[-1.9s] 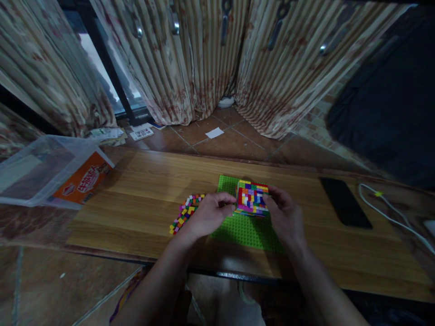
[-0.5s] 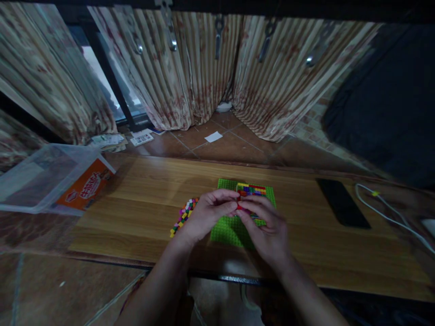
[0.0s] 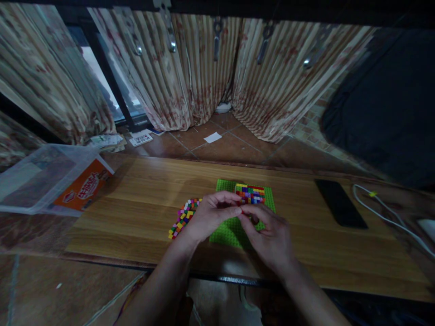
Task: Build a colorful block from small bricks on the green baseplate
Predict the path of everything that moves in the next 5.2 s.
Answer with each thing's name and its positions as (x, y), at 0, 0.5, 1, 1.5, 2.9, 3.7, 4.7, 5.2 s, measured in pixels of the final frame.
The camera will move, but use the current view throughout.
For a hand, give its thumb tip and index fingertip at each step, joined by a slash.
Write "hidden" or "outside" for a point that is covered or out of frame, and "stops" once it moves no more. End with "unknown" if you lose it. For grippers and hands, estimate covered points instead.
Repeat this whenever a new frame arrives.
small red brick: (241, 207) (272, 199) (262, 200) (261, 201) hidden hidden hidden hidden
small pink brick: hidden hidden hidden hidden hidden (203, 211) (268, 202) (263, 202)
left hand: (244, 210)/(242, 201) (233, 199)/(233, 197) (234, 200)/(234, 198) (234, 201)/(234, 200) (193, 179)/(193, 181) (186, 183)/(188, 183) (223, 196)/(224, 194) (224, 196)/(225, 195)
right hand: (243, 215)/(238, 213) (272, 201)/(272, 200) (265, 204)/(263, 203) (263, 203)/(262, 202) (228, 224)/(221, 223) (207, 213)/(201, 213) (268, 202)/(269, 202) (263, 200)/(264, 201)

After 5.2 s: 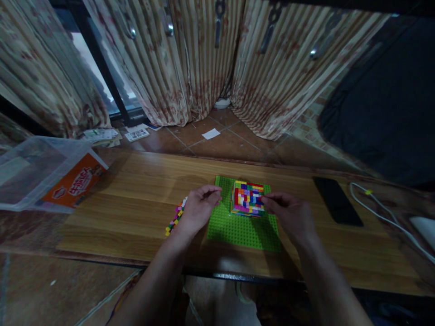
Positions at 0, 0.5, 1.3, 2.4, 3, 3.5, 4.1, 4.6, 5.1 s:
small green brick: hidden hidden hidden (193, 213) (202, 210) (266, 196) (258, 201) hidden hidden
left hand: (222, 193)/(224, 192) (221, 193)/(223, 192) (220, 194)/(223, 192) (187, 181)/(189, 180) (193, 185)/(195, 183) (219, 193)/(221, 193) (228, 196)/(229, 195) (226, 196)/(229, 195) (231, 200)/(234, 199)
right hand: (262, 198)/(263, 198) (267, 194)/(265, 198) (261, 196)/(262, 199) (199, 214)/(192, 212) (205, 214)/(202, 212) (267, 200)/(267, 195) (262, 203)/(259, 201) (270, 194)/(270, 191) (257, 196)/(257, 193)

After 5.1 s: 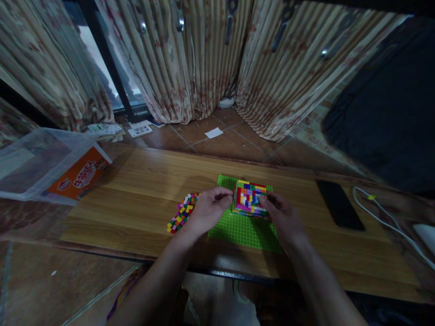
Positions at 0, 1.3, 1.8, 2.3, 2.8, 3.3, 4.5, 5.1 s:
small yellow brick: hidden hidden hidden hidden (198, 224) (198, 224) (222, 221) (273, 200)
left hand: (233, 199)/(236, 198) (205, 180)/(206, 179) (200, 181)/(203, 179) (198, 176)/(201, 179) (161, 165)/(177, 170) (168, 165)/(182, 171) (194, 173)/(199, 178) (217, 184)/(217, 188)
right hand: (260, 196)/(259, 194) (242, 213)/(238, 211) (210, 224)/(203, 225) (207, 226)/(201, 222) (205, 227)/(199, 223) (202, 226)/(196, 220) (225, 223)/(222, 221) (272, 202)/(273, 199)

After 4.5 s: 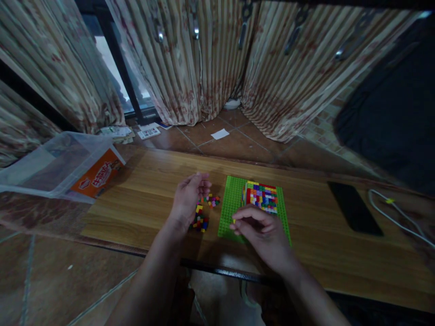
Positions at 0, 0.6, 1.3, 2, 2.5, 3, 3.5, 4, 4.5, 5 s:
small yellow brick: (234, 221) (284, 201) (275, 202) hidden hidden hidden hidden hidden hidden hidden
small blue brick: hidden hidden hidden hidden hidden hidden (203, 231) (207, 230) (209, 225) (258, 203)
left hand: (205, 173)/(209, 178) (228, 184)/(227, 189) (228, 183)/(226, 187) (227, 183)/(225, 186) (226, 183)/(225, 187) (214, 179)/(215, 182) (207, 178)/(209, 180) (208, 178)/(209, 180) (212, 179)/(212, 182) (230, 188)/(230, 189)
right hand: (236, 222)/(234, 221) (284, 203)/(284, 200) (274, 203)/(276, 204) (275, 200)/(275, 206) (274, 200)/(275, 206) (281, 198)/(276, 206) (210, 231)/(200, 228) (209, 231)/(204, 231) (211, 228)/(208, 229) (254, 207)/(252, 200)

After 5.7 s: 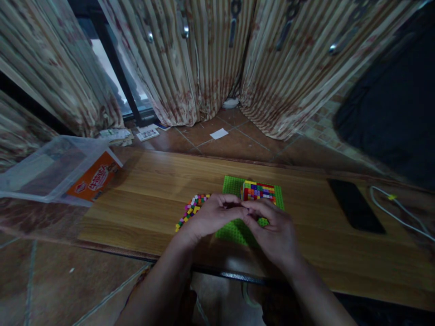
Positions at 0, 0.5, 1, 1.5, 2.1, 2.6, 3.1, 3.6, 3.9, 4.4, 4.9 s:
left hand: (252, 213)/(251, 216) (245, 203)/(246, 210) (240, 202)/(244, 205) (240, 203)/(244, 207) stops
right hand: (244, 213)/(240, 208) (256, 208)/(253, 203) (252, 205)/(252, 200) (251, 204)/(250, 200) (250, 202)/(251, 200) (252, 202)/(251, 200) (252, 204)/(250, 200) (256, 204)/(249, 198) (254, 206)/(247, 201) (253, 204)/(251, 201) (253, 203)/(250, 203)

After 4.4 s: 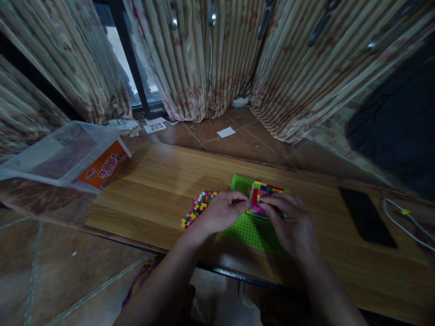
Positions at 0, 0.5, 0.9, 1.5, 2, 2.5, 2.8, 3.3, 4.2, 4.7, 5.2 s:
left hand: (250, 205)/(253, 210) (251, 206)/(253, 210) (251, 205)/(253, 210) (251, 205)/(254, 211) (249, 198)/(252, 198) (245, 193)/(249, 193) (242, 192)/(245, 192) (210, 172)/(213, 173) (204, 172)/(206, 174) (206, 174)/(210, 176) (219, 180)/(221, 180)
right hand: (263, 205)/(260, 202) (263, 204)/(259, 203) (268, 202)/(266, 201) (265, 201)/(265, 201) (271, 197)/(279, 185) (260, 196)/(277, 184) (259, 196)/(279, 185) (234, 220)/(229, 218) (216, 222)/(213, 222) (218, 218)/(211, 217) (254, 207)/(247, 204)

